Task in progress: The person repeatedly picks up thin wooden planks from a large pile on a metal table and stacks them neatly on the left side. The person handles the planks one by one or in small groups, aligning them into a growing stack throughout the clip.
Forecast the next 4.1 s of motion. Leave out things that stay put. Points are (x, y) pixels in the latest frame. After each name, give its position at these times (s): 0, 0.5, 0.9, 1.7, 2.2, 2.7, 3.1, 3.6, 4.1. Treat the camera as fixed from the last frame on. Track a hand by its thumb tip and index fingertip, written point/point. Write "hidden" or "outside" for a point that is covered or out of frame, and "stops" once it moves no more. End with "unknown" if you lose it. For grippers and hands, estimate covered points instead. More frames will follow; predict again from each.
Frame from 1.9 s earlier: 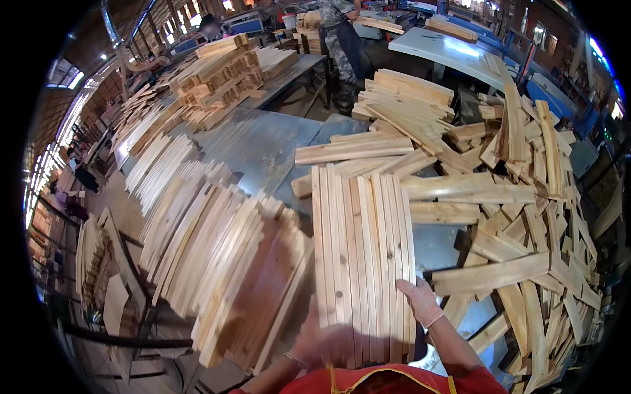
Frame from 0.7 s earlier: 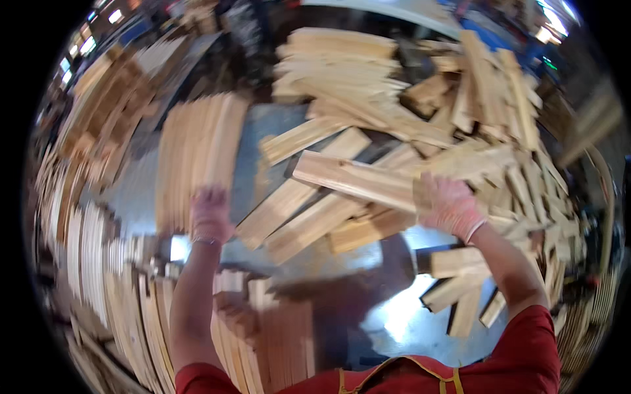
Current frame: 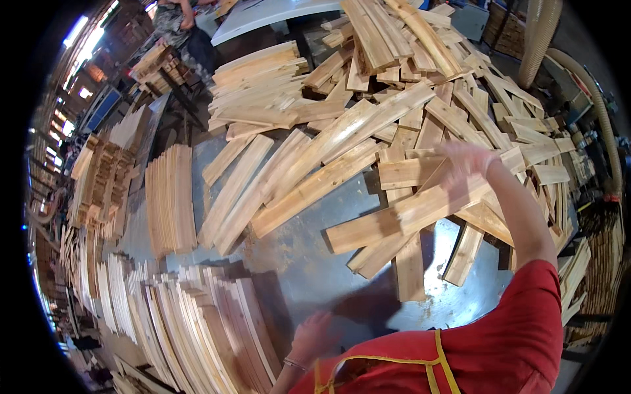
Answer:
thin wooden plank: (432, 170) (414, 279) (287, 315) (385, 320) (342, 336) (265, 358) (274, 348) (274, 348) hidden
thin wooden plank: hidden (513, 199) (513, 199) (498, 177) (457, 257) (301, 342) (277, 341) stops
flat wooden plank: (414, 212) (414, 212) (414, 212) (414, 212) (414, 212) (414, 212) (415, 209) (340, 252) (306, 280)
flat wooden plank: hidden hidden hidden hidden hidden hidden (457, 183) (457, 183) (398, 223)
left hand: (340, 337)/(329, 315) (355, 330)/(336, 307) (327, 339)/(310, 324) (353, 341)/(334, 329) (353, 360)/(353, 347) (300, 369)/(291, 361) (294, 361)/(271, 351) (376, 314)/(374, 299) (348, 340)/(330, 320)
right hand: (447, 187)/(437, 144) (432, 274)/(427, 257) (312, 333)/(316, 312) (482, 206)/(500, 186) (453, 255)/(463, 222) (313, 336)/(307, 328) (355, 279)/(330, 263) (361, 269)/(347, 238) (414, 220)/(406, 195)

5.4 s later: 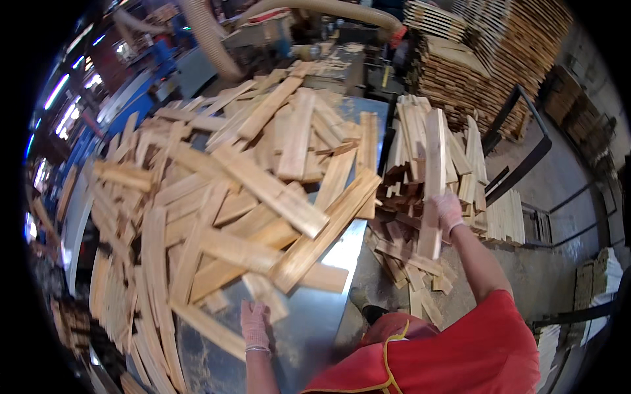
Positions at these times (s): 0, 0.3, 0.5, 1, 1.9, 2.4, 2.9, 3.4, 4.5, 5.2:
flat wooden plank: (434, 179) (443, 156) hidden hidden hidden hidden hidden hidden hidden hidden
golden wooden plank: (327, 229) (332, 234) (332, 245) (250, 379) hidden hidden hidden hidden hidden hidden
tan wooden plank: (368, 163) (368, 163) (368, 163) (310, 280) (258, 379) outside outside (227, 391) hidden hidden
light wooden plank: hidden hidden hidden (254, 229) (254, 229) (201, 315) outside hidden hidden hidden
light wooden plank: hidden hidden hidden hidden hidden hidden (236, 241) (236, 241) (248, 374) outside
pale knotty plank: hidden hidden hidden hidden hidden hidden hidden hidden (192, 243) (190, 292)
left hand: (259, 307)/(246, 300) (263, 263)/(263, 265) (253, 270)/(255, 273) (243, 379)/(235, 378) outside outside outside outside outside outside
right hand: (427, 196)/(431, 190) (446, 160)/(453, 158) (384, 178)/(382, 158) (346, 282)/(331, 277) (222, 344)/(204, 328) (222, 305)/(201, 289) outside outside (243, 371)/(231, 355) (228, 275)/(193, 273)

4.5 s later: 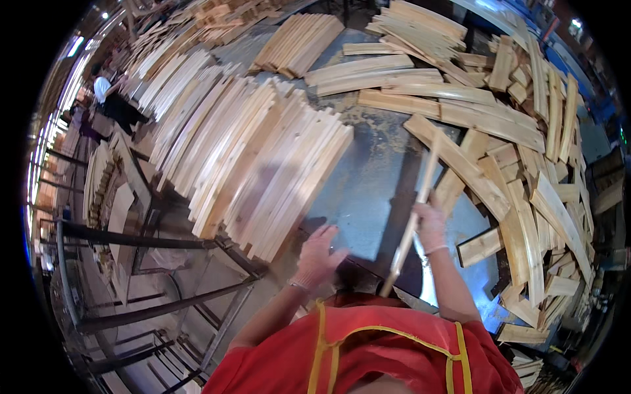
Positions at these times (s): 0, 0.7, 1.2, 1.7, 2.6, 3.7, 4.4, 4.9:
light wooden plank: (414, 212) (329, 180) hidden hidden hidden hidden hidden hidden
pale knotty plank: (560, 222) (514, 187) (491, 180) (406, 197) (337, 196) hidden hidden hidden
yellowish wooden plank: hidden (490, 197) (472, 194) (361, 200) (328, 191) hidden hidden hidden
pale wooden plank: hidden hidden (555, 243) (555, 243) (459, 260) hidden hidden hidden
wide knotty plank: (458, 165) (458, 165) (458, 165) (458, 165) (458, 165) (344, 179) (347, 203) (357, 207)
left hand: (346, 252)/(335, 229) (318, 248)/(313, 223) (425, 261)/(423, 232) (340, 232)/(366, 230) (388, 247)/(386, 217) (310, 254)/(307, 226) (235, 236)/(239, 238) (255, 248)/(232, 239)
right hand: (417, 206)/(425, 190) (502, 215)/(505, 176) (475, 203)/(473, 183) (403, 220)/(396, 212) (451, 275)/(460, 243) (343, 221)/(335, 212) (341, 211)/(342, 207) (351, 218)/(353, 213)

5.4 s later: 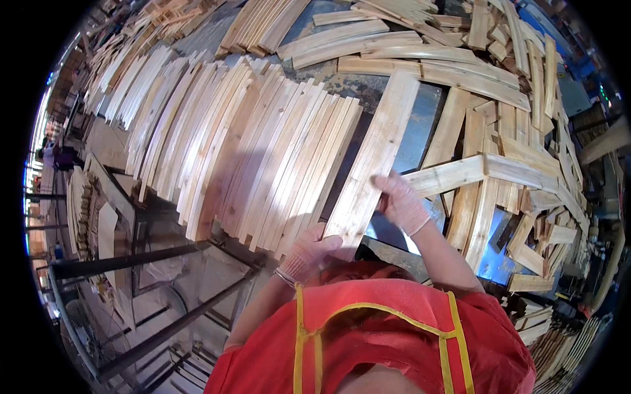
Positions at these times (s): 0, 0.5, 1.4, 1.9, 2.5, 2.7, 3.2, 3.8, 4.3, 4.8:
wide knotty plank: (375, 163) (366, 164) (414, 157) (339, 174) hidden hidden hidden hidden hidden hidden
whitish wooden plank: (444, 175) (444, 175) (524, 122) (356, 181) hidden hidden hidden hidden hidden hidden
bundle of pale planks: hidden hidden hidden hidden (338, 175) (339, 169) (359, 141) (327, 166) (322, 174) (311, 157)
left hand: (341, 240)/(343, 237) (336, 244)/(336, 243) (383, 219)/(383, 223) (313, 229)/(298, 212) (310, 258)/(306, 260) (295, 188)/(290, 191) (337, 145)/(304, 137) (284, 177)/(289, 157) (263, 204)/(266, 190) (322, 212)/(307, 191)
right hand: (373, 184)/(366, 170) (352, 229)/(347, 208) (504, 127)/(513, 111) (366, 182)/(365, 178) (385, 152)/(383, 149) (379, 144)/(386, 142) (400, 135)/(405, 134) (379, 195)/(398, 164) (371, 209)/(376, 193) (360, 117)/(364, 105)

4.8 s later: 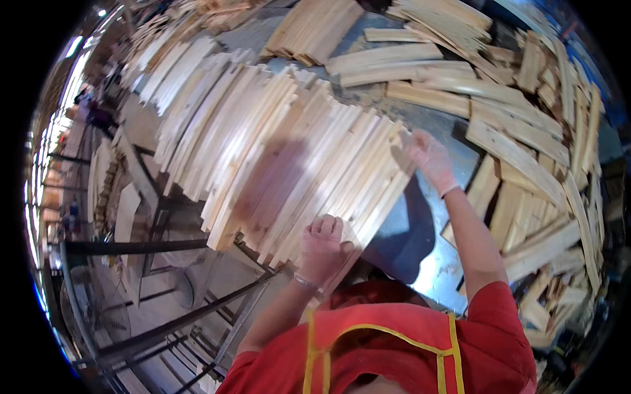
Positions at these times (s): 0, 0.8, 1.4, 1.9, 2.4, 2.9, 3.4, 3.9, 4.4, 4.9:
bundle of pale planks: (350, 187) (345, 186) (320, 157) (301, 160) stops
mottled wooden plank: hidden hidden hidden hidden hidden (507, 232) (427, 210) (397, 190) (415, 204) (340, 225)
knotty wooden plank: hidden hidden hidden hidden (546, 252) (546, 252) (505, 252) (441, 199) stops
left hand: (350, 243)/(339, 220) (268, 177)/(264, 170) (249, 181)/(235, 156) (225, 166)/(215, 144) (328, 229)/(337, 195) (429, 255)/(437, 237) (362, 250)/(373, 243) (341, 252)/(358, 242) (347, 276)/(362, 267) (334, 224)/(333, 212)
right hand: (406, 153)/(411, 139) (378, 215)/(388, 200) (361, 206)/(361, 210) (323, 194)/(334, 198) (466, 183)/(477, 175) (499, 256)/(503, 239) (498, 259)/(503, 252) (393, 230)/(403, 217) (422, 206)/(420, 204) (378, 228)/(383, 199)

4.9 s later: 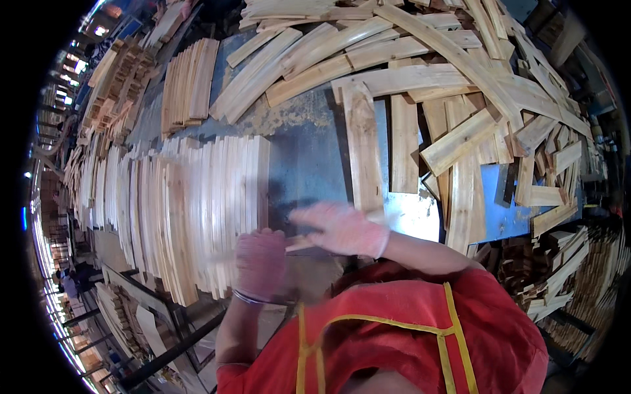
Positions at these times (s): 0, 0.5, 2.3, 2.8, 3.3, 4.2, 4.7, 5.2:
mottled wooden plank: (288, 246) (271, 199) hidden hidden hidden hidden hidden hidden
knotty wooden plank: (363, 153) (318, 187) (271, 215) hidden hidden hidden hidden hidden
yellowish wooden plank: hidden hidden (307, 184) (275, 195) (274, 225) (274, 225) hidden hidden
golden speckled plank: hidden hidden (395, 147) (389, 149) (332, 148) (310, 200) hidden hidden
pinkish wooden plank: (399, 79) (399, 79) (399, 79) (399, 79) (333, 111) (331, 195) hidden hidden
tan wooden plank: hidden hidden hidden (474, 124) (474, 124) (474, 124) (450, 110) (407, 180)
pale wooden plank: hidden hidden hidden hidden hidden (558, 114) (558, 114) (549, 100)
left hand: (283, 248)/(277, 238) (267, 241)/(255, 221) (307, 270)/(301, 257) (282, 243)/(263, 223) (348, 210)/(356, 202) (326, 268)/(316, 260) (339, 253)/(322, 229) (416, 206)/(420, 200)
right hand: (316, 230)/(305, 203) (346, 237)/(356, 221) (312, 207)/(309, 202) (371, 172)/(357, 157) (350, 129)/(344, 102) (322, 248)/(328, 231) (427, 153)/(437, 134) (458, 197)/(449, 187)

